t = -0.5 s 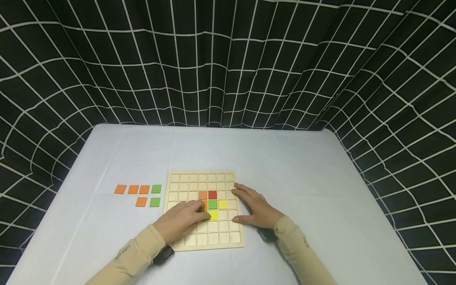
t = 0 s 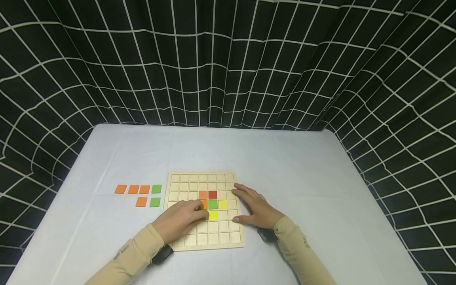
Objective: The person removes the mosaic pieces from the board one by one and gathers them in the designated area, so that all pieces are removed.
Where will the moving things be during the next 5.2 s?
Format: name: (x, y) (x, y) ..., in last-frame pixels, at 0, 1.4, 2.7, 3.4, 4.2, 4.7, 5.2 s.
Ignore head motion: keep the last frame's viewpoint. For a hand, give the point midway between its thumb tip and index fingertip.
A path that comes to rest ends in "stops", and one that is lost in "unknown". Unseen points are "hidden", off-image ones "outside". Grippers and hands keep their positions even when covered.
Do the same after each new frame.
left hand: (210, 220) (146, 205) (134, 206) (143, 204) (204, 207) (218, 204) (220, 206)

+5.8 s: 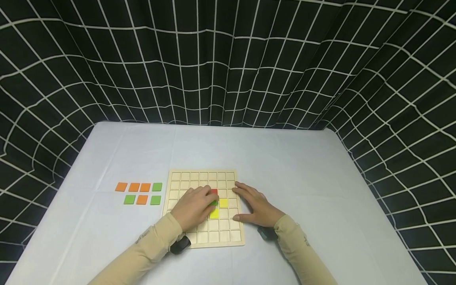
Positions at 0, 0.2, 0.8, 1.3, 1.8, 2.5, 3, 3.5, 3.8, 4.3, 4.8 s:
green square tile: (214, 203) (213, 203) (196, 191) (157, 184) (126, 188) (115, 196) stops
left hand: (221, 205) (220, 206) (203, 193) (168, 184) (138, 190) (124, 196) (124, 200) (125, 202) (132, 194) (187, 202) (218, 213)

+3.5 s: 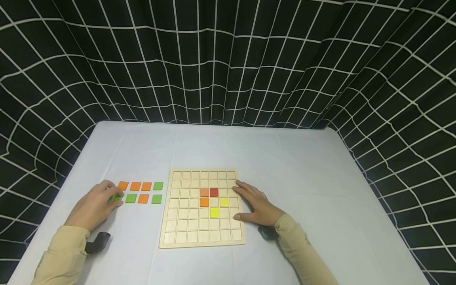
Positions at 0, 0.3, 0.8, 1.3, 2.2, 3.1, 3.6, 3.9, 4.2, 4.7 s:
yellow square tile: (214, 212) (214, 212) (214, 212) (214, 212) (216, 215) (197, 208) (186, 205) (168, 206) (157, 209) (156, 211)
left hand: (126, 201) (133, 193) (188, 201) (219, 212) (222, 217) (218, 213) (191, 205) (174, 207) (164, 210) (162, 212)

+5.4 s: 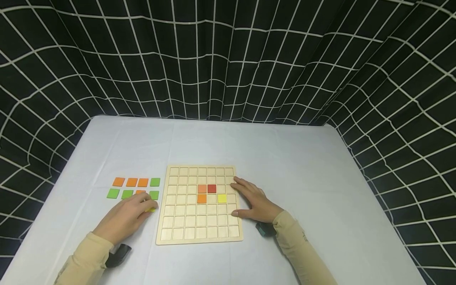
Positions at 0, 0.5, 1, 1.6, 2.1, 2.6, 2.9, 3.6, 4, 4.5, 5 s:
yellow square tile: (222, 199) (222, 199) (222, 199) (222, 199) (225, 199) (225, 200) (224, 200) (223, 201) (222, 201) (186, 199) (159, 203)
left hand: (159, 210) (158, 206) (191, 200) (228, 198) (229, 203) (228, 202) (227, 202) (229, 202) (227, 204) (193, 201) (158, 206)

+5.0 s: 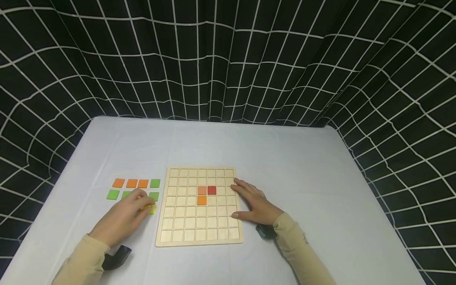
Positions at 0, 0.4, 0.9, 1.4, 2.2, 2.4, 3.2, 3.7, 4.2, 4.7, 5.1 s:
yellow square tile: (158, 204) (136, 208) stops
orange square tile: (202, 200) (202, 200) (202, 200) (202, 200) (202, 200) (202, 200) (202, 200) (200, 203) (185, 203) (128, 203) (119, 211)
left hand: (158, 207) (147, 209) (145, 214) (146, 212) (194, 203) (203, 203) (210, 200) (207, 205) (194, 201) (138, 206) (129, 215)

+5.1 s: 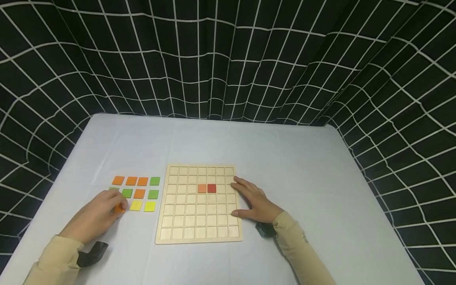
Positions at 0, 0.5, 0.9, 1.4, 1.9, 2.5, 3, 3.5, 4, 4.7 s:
salmon orange square tile: (202, 188) (202, 188) (202, 188) (202, 188) (202, 188) (202, 188) (202, 189) (202, 189) (202, 190) (165, 192)
left hand: (128, 213) (126, 210) (127, 209) (129, 208) (161, 193) (198, 186) (212, 190) (212, 189) (211, 190) (173, 192)

